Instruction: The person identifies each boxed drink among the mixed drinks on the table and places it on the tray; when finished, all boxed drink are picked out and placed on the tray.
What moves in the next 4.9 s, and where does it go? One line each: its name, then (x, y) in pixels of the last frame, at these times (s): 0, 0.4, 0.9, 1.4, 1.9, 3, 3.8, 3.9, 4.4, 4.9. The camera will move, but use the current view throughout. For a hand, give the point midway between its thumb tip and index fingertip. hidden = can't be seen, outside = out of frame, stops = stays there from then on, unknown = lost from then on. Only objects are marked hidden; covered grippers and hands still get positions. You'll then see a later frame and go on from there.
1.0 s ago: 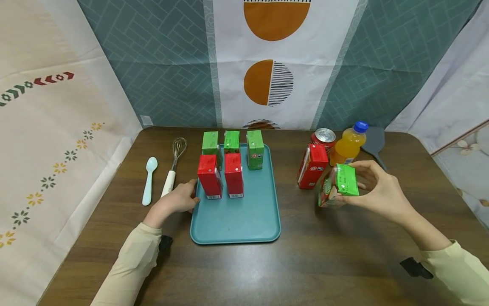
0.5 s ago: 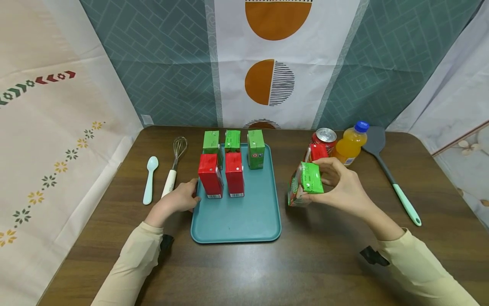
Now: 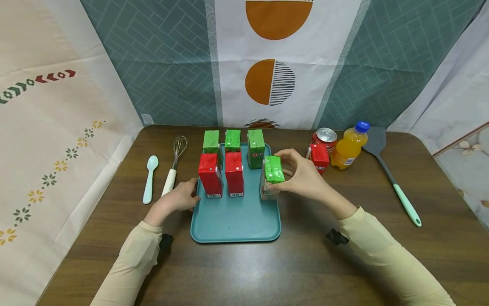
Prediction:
red drink carton: (317, 160) (317, 160) (317, 160) (317, 160) (317, 160) (314, 166) (306, 185) (302, 190) (255, 206) (221, 205)
right hand: (271, 171) (260, 170) (260, 172) (259, 171) (278, 166) (310, 157) (300, 178) (295, 183) (240, 201) (206, 201)

